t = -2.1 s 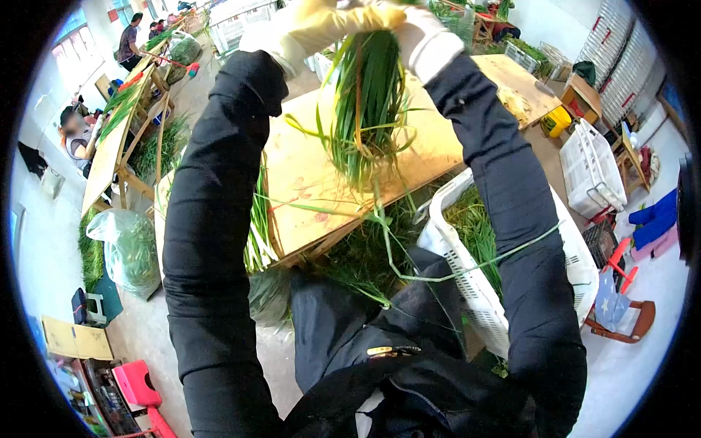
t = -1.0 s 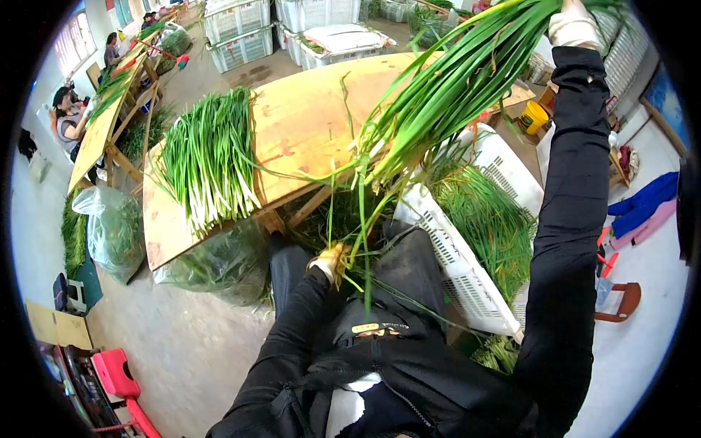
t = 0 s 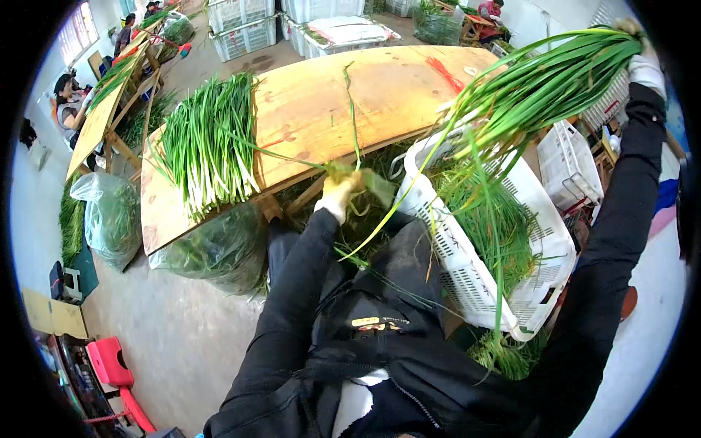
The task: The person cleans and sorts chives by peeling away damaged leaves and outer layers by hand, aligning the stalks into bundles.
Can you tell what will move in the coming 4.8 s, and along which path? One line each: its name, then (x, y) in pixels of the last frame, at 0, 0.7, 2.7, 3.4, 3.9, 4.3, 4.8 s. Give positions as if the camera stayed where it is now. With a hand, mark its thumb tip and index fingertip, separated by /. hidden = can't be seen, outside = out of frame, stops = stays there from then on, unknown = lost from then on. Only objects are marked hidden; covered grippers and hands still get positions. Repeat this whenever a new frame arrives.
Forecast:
large bunch of chives: (542, 85) (439, 67) (464, 97) (463, 93) (419, 78) (433, 68) (400, 55)
left hand: (354, 173)/(354, 175) (377, 170)/(376, 137) (380, 147)/(381, 139) (344, 193)/(354, 194) (374, 180)/(387, 170) (339, 230)/(331, 225) (384, 163)/(383, 170)

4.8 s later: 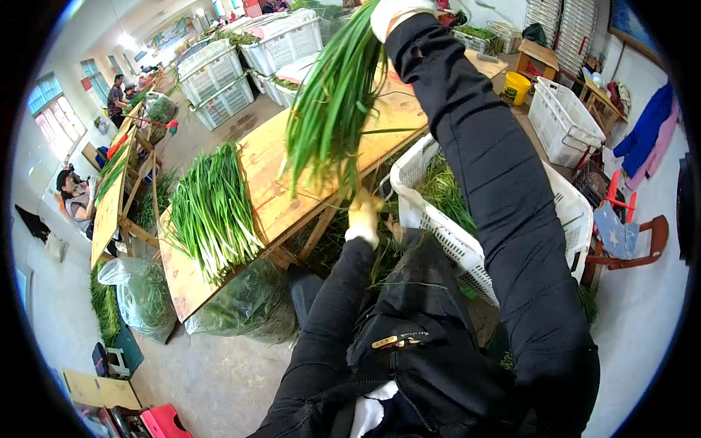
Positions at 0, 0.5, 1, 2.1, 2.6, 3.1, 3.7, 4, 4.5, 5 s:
large bunch of chives: (334, 93) (358, 88) (373, 102) (390, 73) (347, 215) (347, 260) (304, 293) (281, 310) (302, 287) (305, 308)
left hand: (366, 190)/(369, 197) (343, 186)/(338, 169) (355, 248)/(349, 244) (342, 204)/(380, 204) (346, 246)/(356, 251) (324, 318)/(322, 287) (292, 346)/(272, 312) (271, 367)/(268, 347) (288, 348)/(290, 335) (290, 368)/(290, 348)
right hand: outside outside outside (388, 75)/(386, 73) (348, 302)/(330, 293) (354, 217)/(352, 208) (409, 256)/(413, 258) (473, 139)/(473, 137) (341, 272)/(340, 278) (406, 186)/(409, 188)

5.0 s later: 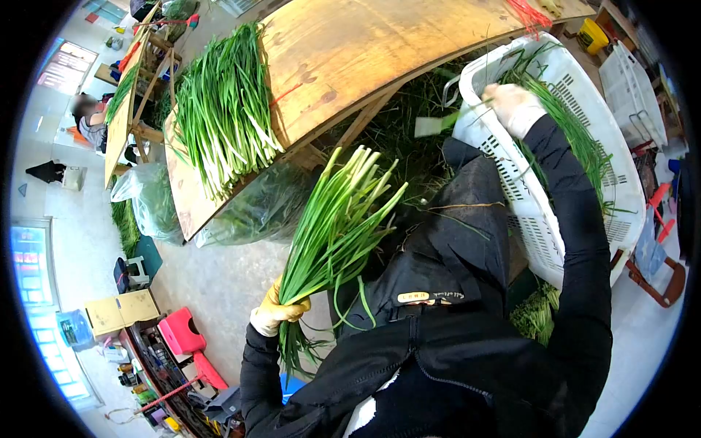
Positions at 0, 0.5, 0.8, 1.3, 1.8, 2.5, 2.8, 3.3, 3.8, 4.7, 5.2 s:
large bunch of chives: (329, 235) (332, 238) (332, 248) (337, 254) (330, 252) (337, 254) (336, 257) (338, 253) (317, 237) (319, 235) (314, 238)
left hand: (301, 312)/(304, 286) (301, 315)/(306, 295) (298, 306)/(305, 296) (300, 322)/(313, 307) (292, 322)/(303, 311) (301, 318)/(312, 311) (297, 323)/(305, 314) (303, 320)/(309, 316) (289, 308)/(304, 298) (292, 301)/(306, 292) (290, 307)/(303, 297)
right hand: (487, 102)/(489, 105) (370, 202)/(378, 171) (377, 173)/(386, 173) (358, 180)/(334, 168) (411, 108)/(406, 111) (371, 180)/(362, 173) (440, 107)/(441, 107) (383, 193)/(391, 191) (377, 190)/(374, 192) (354, 252)/(365, 235) (393, 213)/(388, 175)

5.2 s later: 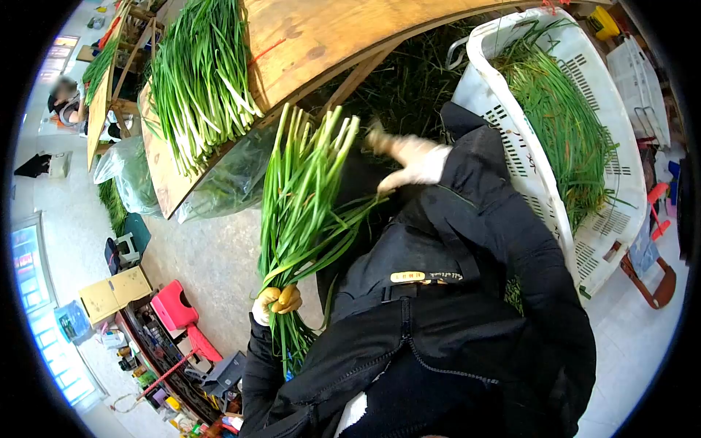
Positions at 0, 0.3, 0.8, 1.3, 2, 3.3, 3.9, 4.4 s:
large bunch of chives: (298, 214) (347, 222) (345, 223) (344, 224) (332, 225) (333, 221) (328, 224) (321, 227)
left hand: (274, 291)/(289, 279) (291, 273)/(307, 247) (287, 270)/(307, 249) (290, 270)/(309, 253) (284, 262)/(293, 239) (275, 271)/(274, 243) (272, 274)/(270, 243) (268, 278)/(260, 249)
right hand: (387, 185)/(382, 141) (397, 158)/(380, 150) (380, 184)/(375, 152) (414, 77)/(385, 81) (331, 203)/(339, 196) (359, 159)/(364, 152) (376, 162)/(384, 168) (419, 127)/(421, 104)

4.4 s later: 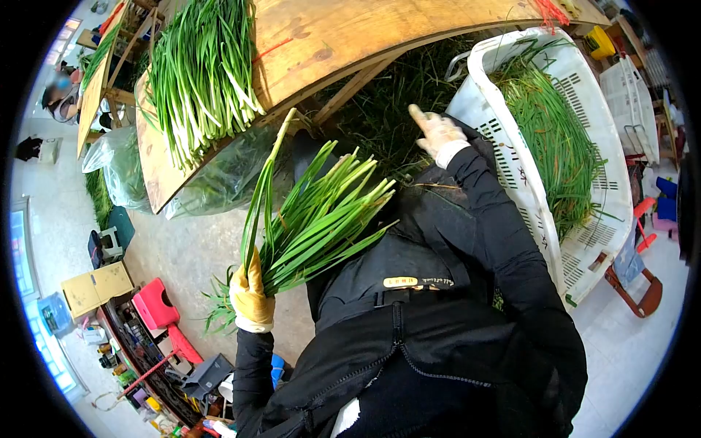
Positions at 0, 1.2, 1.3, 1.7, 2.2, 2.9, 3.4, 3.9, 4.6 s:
large bunch of chives: (312, 230) (320, 226) (323, 222) (315, 217) (312, 217) (303, 177) outside outside outside
left hand: (260, 279)/(255, 249) (273, 273)/(269, 244) (278, 275)/(270, 245) (274, 266)/(262, 234) (284, 265)/(282, 229) (293, 118)/(350, 66) outside (351, 29)/(312, 16) (386, 63)/(398, 61)
right hand: (416, 136)/(419, 114) (389, 128)/(365, 138) (396, 133)/(360, 130) (390, 155)/(402, 131) (348, 218)/(350, 214) (417, 168)/(414, 158) (446, 163)/(437, 151) outside (428, 26)/outside

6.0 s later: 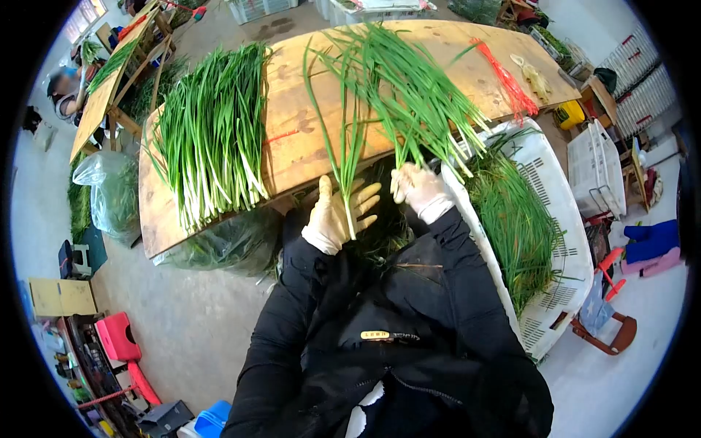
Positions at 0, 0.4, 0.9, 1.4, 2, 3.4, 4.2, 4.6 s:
small handful of chives: (345, 148) (345, 146) (354, 146) (338, 151) (336, 139) (336, 137) (342, 168) (343, 180)
left hand: (324, 177)/(363, 180) (334, 191)/(346, 190) (331, 213)/(336, 206) (349, 197)/(362, 193) (352, 180)/(364, 175) (353, 183)/(364, 180) (359, 210)/(362, 204) (356, 224)/(358, 214)
right hand: (393, 170)/(396, 182) (376, 191)/(391, 194) (375, 215)/(371, 221) (378, 230)/(383, 236) (398, 204)/(395, 219) (465, 172)/(457, 174) (381, 231)/(387, 218) (387, 146)/(390, 146)

